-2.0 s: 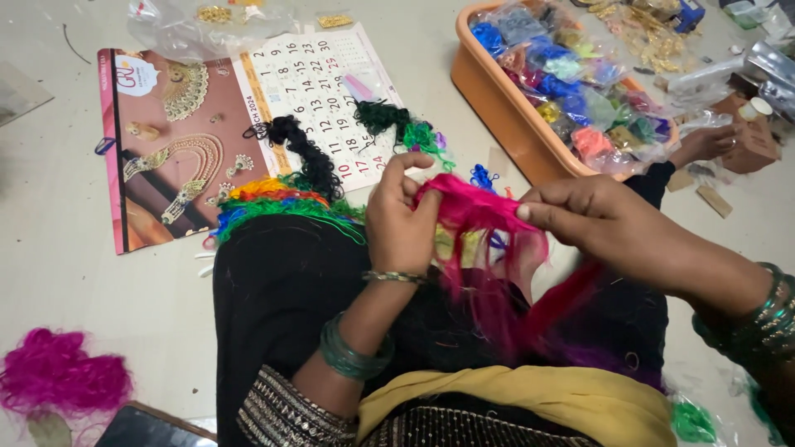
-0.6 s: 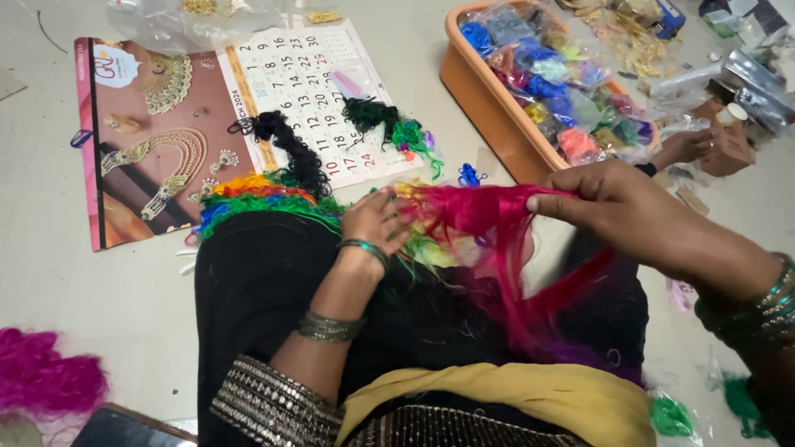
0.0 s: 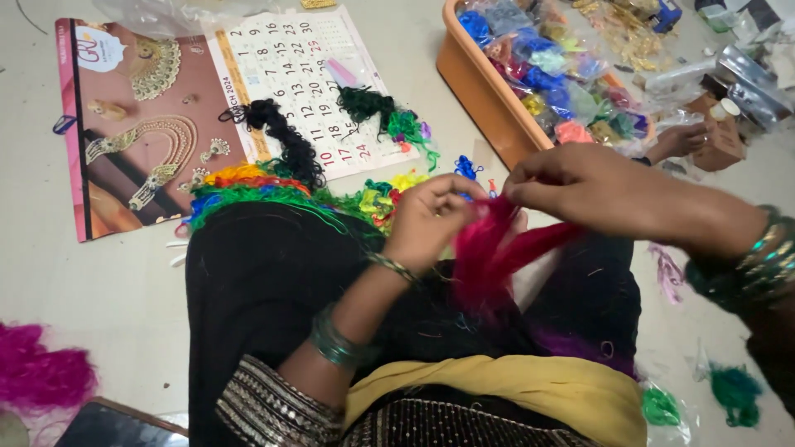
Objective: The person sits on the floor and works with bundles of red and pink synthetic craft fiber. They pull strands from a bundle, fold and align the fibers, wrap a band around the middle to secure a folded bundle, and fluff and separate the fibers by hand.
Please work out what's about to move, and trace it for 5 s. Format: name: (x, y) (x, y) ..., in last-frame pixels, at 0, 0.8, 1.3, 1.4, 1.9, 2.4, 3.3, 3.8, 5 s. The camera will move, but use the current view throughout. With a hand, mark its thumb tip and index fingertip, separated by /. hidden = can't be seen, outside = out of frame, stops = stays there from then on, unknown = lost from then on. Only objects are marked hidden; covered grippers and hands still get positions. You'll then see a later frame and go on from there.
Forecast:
pink-red fiber bundle: (491, 246) (532, 253) (499, 210) (499, 213) (576, 272) (516, 250) (553, 268) (506, 248) (484, 229)
left hand: (481, 210)/(482, 193) (515, 228)/(510, 180) (440, 186)/(447, 174) (423, 191)/(432, 175) (411, 195)/(422, 188) (479, 231)/(486, 188) (435, 198)/(446, 183) (481, 223)/(485, 214) (445, 193)/(452, 181)
right hand: (508, 192)/(507, 193) (524, 183)/(524, 185) (542, 195)/(540, 197) (548, 192)/(554, 203) (566, 176)/(567, 178) (539, 186)/(533, 183) (559, 192)/(552, 197) (540, 199)/(543, 202) (539, 208)/(532, 213)

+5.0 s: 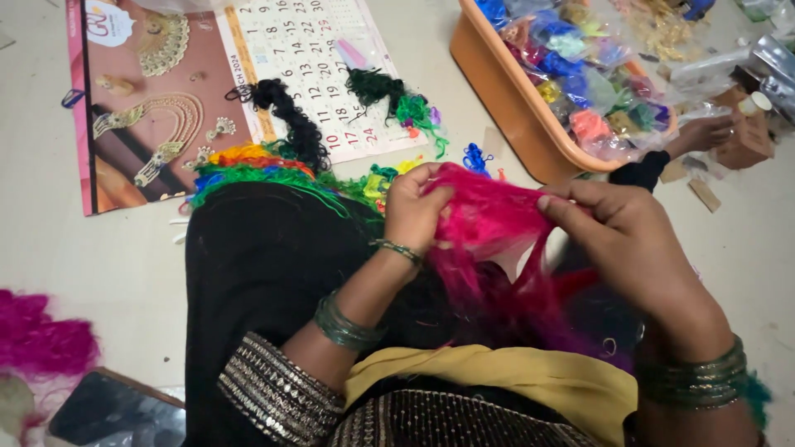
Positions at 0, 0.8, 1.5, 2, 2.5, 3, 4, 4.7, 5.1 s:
pink-red fiber bundle: (491, 226) (502, 235) (581, 267) (539, 246) (513, 236) (517, 243) (548, 224) (530, 231) (534, 251)
left hand: (453, 187)/(461, 175) (478, 186)/(493, 186) (429, 201)/(429, 190) (508, 253)/(512, 224) (465, 175)/(479, 178) (479, 204)/(490, 189) (506, 235)/(501, 169) (496, 223)/(478, 176) (514, 227)/(504, 195)
right hand: (550, 207)/(542, 212) (566, 195)/(552, 188) (612, 187)/(599, 179) (580, 184)/(562, 180) (574, 212)/(571, 206) (584, 215)/(578, 205) (615, 200)/(614, 186) (575, 213)/(569, 198) (580, 200)/(569, 188)

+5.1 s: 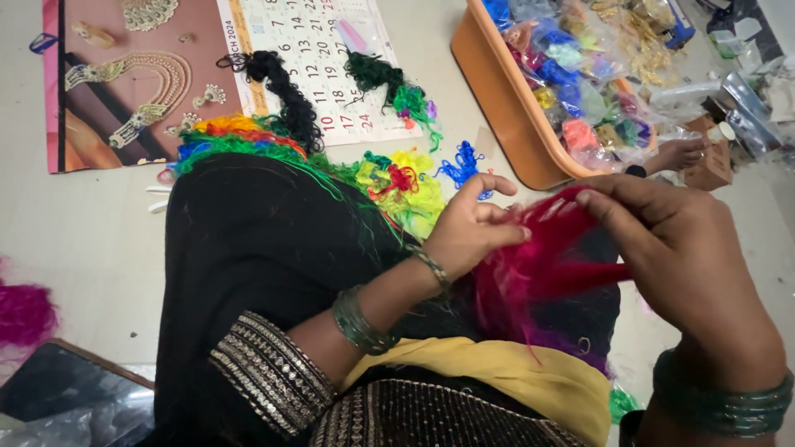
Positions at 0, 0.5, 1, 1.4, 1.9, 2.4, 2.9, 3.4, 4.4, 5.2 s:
pink-red fiber bundle: (540, 248) (485, 243) (493, 229) (542, 216) (512, 248) (464, 212) (489, 234) (486, 235) (530, 213) (545, 222)
left hand: (520, 224)/(510, 192) (445, 181)/(456, 183) (454, 219)/(425, 98) (379, 159)/(385, 163) (512, 204)/(521, 190) (447, 169)/(441, 145) (476, 206)/(475, 149) (469, 173)/(469, 171) (434, 173)/(444, 152) (508, 212)/(518, 185)
right hand: (598, 201)/(585, 188) (554, 194)/(532, 185) (537, 174)/(537, 156) (588, 148)/(573, 123) (522, 171)/(501, 152) (517, 204)/(505, 186) (516, 206)/(512, 176) (539, 259)/(516, 211) (608, 207)/(594, 163) (581, 191)/(565, 135)

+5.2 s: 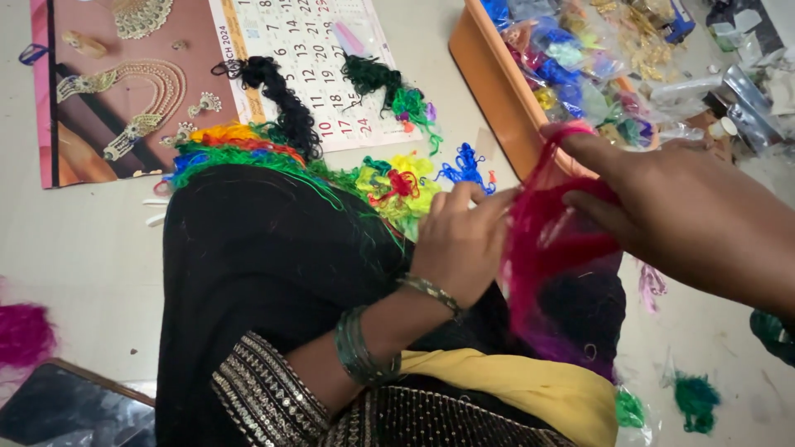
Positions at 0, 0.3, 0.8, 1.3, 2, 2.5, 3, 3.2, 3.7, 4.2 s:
pink-red fiber bundle: (547, 233) (537, 243) (517, 227) (518, 240) (531, 259) (524, 246) (551, 282) (536, 284) (517, 202) (448, 206)
left hand: (509, 223)/(519, 195) (489, 190)/(479, 178) (480, 196)/(492, 186) (459, 182)/(468, 181) (529, 241)/(519, 198) (438, 203)/(442, 195) (493, 168)/(502, 128) (515, 223)/(535, 147) (513, 213)/(517, 220) (432, 215)/(428, 241)
right hand: (584, 203)/(566, 145) (578, 204)/(562, 144) (570, 222)/(555, 173) (592, 196)/(567, 136) (556, 217)/(531, 162) (580, 207)/(560, 155) (570, 183)/(535, 214) (558, 168)/(529, 178) (580, 162)/(552, 176) (547, 184)/(530, 187)

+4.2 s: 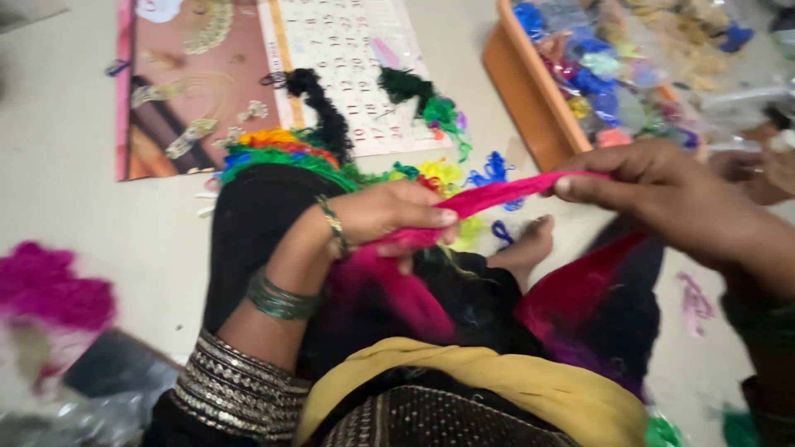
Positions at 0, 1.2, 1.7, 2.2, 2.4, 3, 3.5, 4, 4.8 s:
pink-red fiber bundle: (466, 209) (493, 242) (401, 268) (445, 241) (421, 233) (489, 224) (504, 215) (487, 213) (499, 223)
left hand: (447, 216)/(445, 241) (486, 176)/(496, 189) (451, 191)/(437, 212) (426, 245)/(416, 276) (393, 224)/(396, 251) (475, 206)/(465, 236) (480, 181)/(477, 200) (478, 147)/(482, 164) (488, 177)/(463, 182)
right hand: (568, 188)/(553, 192) (494, 222)/(494, 194) (479, 318)/(463, 269) (478, 236)/(459, 208) (486, 217)/(472, 187) (520, 227)/(497, 224) (528, 234)/(529, 238) (620, 236)/(648, 223) (569, 191)/(572, 182)

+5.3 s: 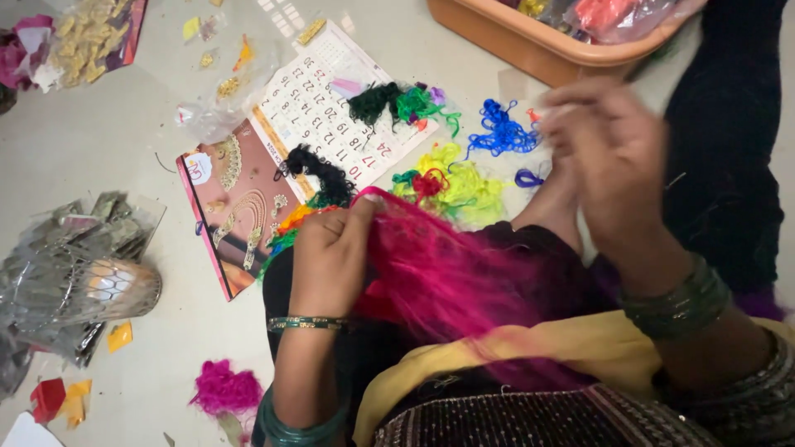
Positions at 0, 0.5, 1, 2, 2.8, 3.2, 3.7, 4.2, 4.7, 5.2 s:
pink-red fiber bundle: (435, 271) (439, 247) (443, 272) (453, 258) (398, 276) (419, 275) (386, 307) (374, 287) (418, 266) (414, 273)
left hand: (368, 200)/(369, 244) (398, 210)/(390, 256) (423, 239)/(422, 247) (404, 225)/(410, 230) (362, 221)/(367, 217) (394, 240)/(393, 239) (328, 207)/(364, 222) (316, 191)/(372, 193) (338, 203)/(413, 228) (330, 202)/(408, 205)
right hand: (565, 118)/(552, 107) (466, 187)/(444, 176) (449, 211)/(438, 185) (468, 196)/(446, 176) (513, 169)/(506, 134) (448, 238)/(429, 213) (452, 366)/(427, 340) (398, 324)/(378, 276) (458, 194)/(438, 191) (435, 233)/(407, 226)

